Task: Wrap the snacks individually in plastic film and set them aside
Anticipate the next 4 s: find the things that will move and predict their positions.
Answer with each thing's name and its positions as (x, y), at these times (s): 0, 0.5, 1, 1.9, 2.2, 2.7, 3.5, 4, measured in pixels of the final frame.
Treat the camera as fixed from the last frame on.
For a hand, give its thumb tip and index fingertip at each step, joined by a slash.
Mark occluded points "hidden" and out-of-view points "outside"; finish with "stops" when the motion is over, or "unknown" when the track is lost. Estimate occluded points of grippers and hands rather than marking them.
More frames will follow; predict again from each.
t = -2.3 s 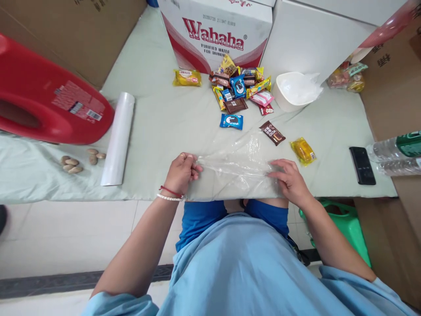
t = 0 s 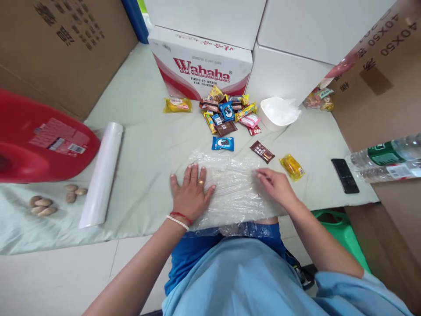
brown snack packet: (226, 128) (225, 131) (262, 145) (261, 149) (263, 149) (264, 144) (254, 155) (222, 185)
brown snack packet with white lettering: (262, 152) (262, 152) (262, 152) (262, 153) (262, 151) (264, 146) (253, 157) (222, 187)
right hand: (257, 174)/(252, 169) (228, 135)/(229, 127) (259, 147)/(268, 150) (258, 154)/(265, 144) (263, 156)/(266, 151) (268, 152)/(268, 148) (256, 158)/(251, 151) (224, 195)/(220, 177)

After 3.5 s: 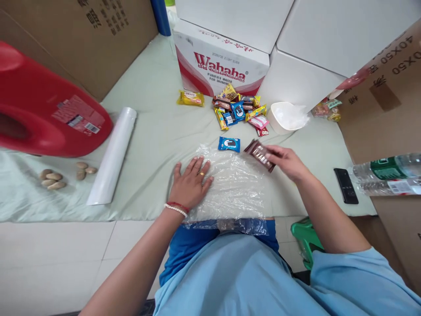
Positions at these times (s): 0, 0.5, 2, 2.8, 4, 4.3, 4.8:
clear plastic film sheet: (232, 187) (232, 187) (232, 187) (229, 183) (230, 172) (230, 172) (227, 184)
brown snack packet: (261, 154) (227, 180) (225, 182) (229, 183) (233, 184) (233, 184) (226, 185)
brown snack packet with white lettering: (260, 156) (227, 182) (225, 182) (229, 185) (233, 186) (233, 185) (226, 186)
left hand: (211, 177)/(210, 162) (211, 177)/(210, 163) (199, 179)/(200, 164) (196, 218)/(206, 199) (228, 194)/(239, 185) (229, 183)/(232, 178) (221, 183)/(223, 181)
right hand: (263, 157)/(258, 151) (228, 191)/(225, 172) (231, 189)/(226, 172) (250, 231)/(244, 211) (239, 157)/(241, 147) (237, 158)/(236, 157) (240, 193)/(233, 195)

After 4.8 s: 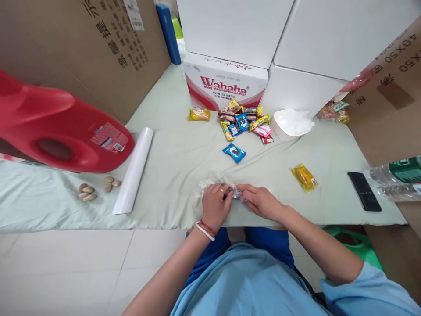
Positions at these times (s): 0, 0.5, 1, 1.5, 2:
clear plastic film sheet: (235, 191) (226, 192) (235, 188) (242, 189) (230, 187)
left hand: (229, 190)/(230, 189) (199, 176)/(191, 167) (220, 187)/(221, 190) (235, 188)/(234, 191) (230, 190)/(223, 183)
right hand: (247, 201)/(240, 202) (244, 207)/(235, 205) (239, 201)/(229, 192) (258, 190)/(258, 186) (237, 190)/(232, 191)

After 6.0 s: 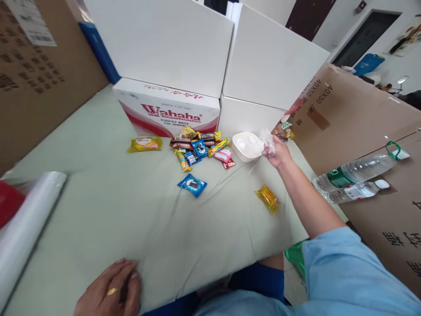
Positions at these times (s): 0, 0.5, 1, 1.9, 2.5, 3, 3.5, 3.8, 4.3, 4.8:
clear plastic film sheet: (267, 142) (214, 246) (222, 250) (211, 255) (210, 250) (219, 284) (199, 249) (206, 248) (206, 242) (203, 247)
left hand: (136, 276)/(135, 266) (211, 249)/(209, 242) (201, 254)/(195, 257) (183, 252)/(192, 265) (182, 245)/(201, 261) (192, 300)/outside (162, 299)/(165, 287) (195, 240)/(195, 219) (186, 233)/(176, 214) (183, 230)/(173, 213)
right hand: (263, 138)/(266, 142) (217, 224)/(218, 227) (231, 236)/(234, 236) (229, 240)/(231, 215) (230, 248)/(232, 226) (241, 219)/(241, 217) (192, 206)/(189, 206) (201, 211)/(198, 191) (241, 189)/(240, 185) (232, 234)/(235, 225)

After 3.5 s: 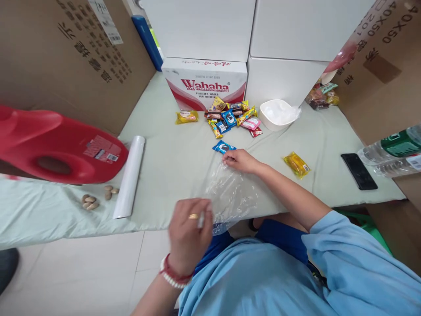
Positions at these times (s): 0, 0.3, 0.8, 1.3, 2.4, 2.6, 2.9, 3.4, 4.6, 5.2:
clear plastic film sheet: (230, 193) (235, 193) (236, 190) (233, 191) (239, 188) (239, 183) (234, 189) stops
blue cookie packet: (222, 126) (222, 126) (222, 126) (222, 126) (222, 126) (222, 126) (222, 126) (220, 125) (244, 138) (246, 140)
left hand: (207, 205)/(209, 201) (227, 188)/(226, 174) (220, 181)/(211, 168) (218, 179)/(209, 169) (221, 183)/(213, 169) (218, 181)/(215, 168) (213, 177)/(208, 163) (216, 179)/(210, 165) stops
right hand: (224, 162)/(221, 163) (231, 166)/(227, 152) (266, 152)/(265, 149) (257, 183)/(259, 181) (267, 195)/(258, 192) (232, 221)/(220, 210) (248, 241)/(242, 240) (221, 129)/(224, 121) (242, 142)/(244, 134) (225, 138)/(227, 145)

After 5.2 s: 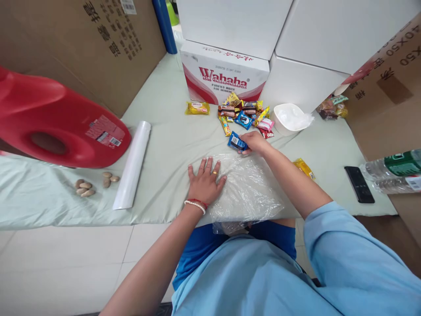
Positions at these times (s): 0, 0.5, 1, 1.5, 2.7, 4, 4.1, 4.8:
clear plastic film sheet: (245, 191) (245, 191) (245, 191) (245, 191) (245, 191) (238, 189) (240, 187) (237, 170)
blue cookie packet: (237, 143) (241, 145) (241, 145) (247, 138) (246, 178) (241, 182) stops
blue cookie packet: (257, 141) (258, 143) (245, 140) (249, 137) (245, 175) (242, 179) stops
left hand: (224, 176)/(220, 162) (224, 176)/(219, 162) (223, 175)/(219, 162) (224, 176)/(220, 162) (228, 176)/(221, 161) (209, 230)/(222, 213) (209, 225)/(218, 215) (174, 174)/(173, 162)
right hand: (237, 136)/(237, 143) (258, 143)/(258, 136) (248, 146)/(245, 134) (249, 148)/(247, 135) (248, 184)/(240, 170) (275, 216)/(268, 211) (278, 210)/(270, 210) (266, 166)/(266, 169)

